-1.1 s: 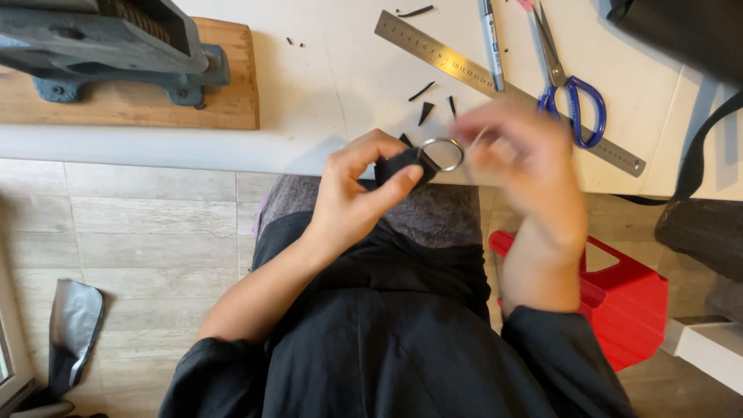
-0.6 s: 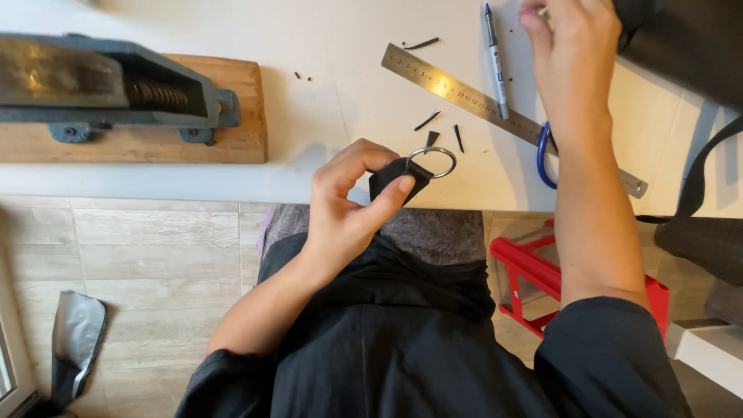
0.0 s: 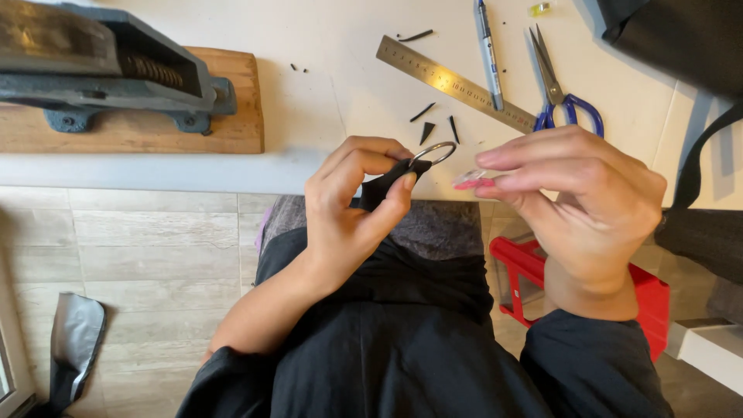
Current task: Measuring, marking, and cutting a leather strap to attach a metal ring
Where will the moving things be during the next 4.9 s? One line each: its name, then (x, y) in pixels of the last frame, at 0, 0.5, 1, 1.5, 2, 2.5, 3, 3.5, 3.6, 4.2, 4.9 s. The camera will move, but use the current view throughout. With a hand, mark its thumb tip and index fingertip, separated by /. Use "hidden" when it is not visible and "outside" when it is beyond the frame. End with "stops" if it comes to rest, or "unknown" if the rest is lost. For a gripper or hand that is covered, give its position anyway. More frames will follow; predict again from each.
black leather strap with metal ring: (402, 176) (413, 203) (413, 202) (413, 207) (337, 203) (308, 214) (284, 211) (301, 215) (305, 215) (338, 147) (339, 76)
small pink and clear clip: (472, 180) (453, 198) (448, 196) (437, 207) (366, 187) (333, 188) (316, 214) (340, 204) (344, 203) (382, 128) (371, 83)
left hand: (408, 173)/(395, 180) (422, 197)/(418, 200) (425, 197)/(419, 198) (422, 214)/(416, 209) (344, 213)/(338, 212) (293, 220)/(312, 211) (303, 211)/(306, 207) (309, 207)/(304, 205) (313, 208)/(308, 206) (340, 154)/(340, 157) (337, 81)/(332, 88)
right hand: (474, 181)/(499, 176) (465, 186)/(528, 244) (455, 189)/(530, 233) (441, 209)/(438, 151) (367, 199)/(361, 176) (323, 203)/(315, 185) (303, 221)/(300, 200) (340, 200)/(360, 186) (346, 199)/(364, 183) (383, 116)/(377, 117) (378, 79)/(367, 56)

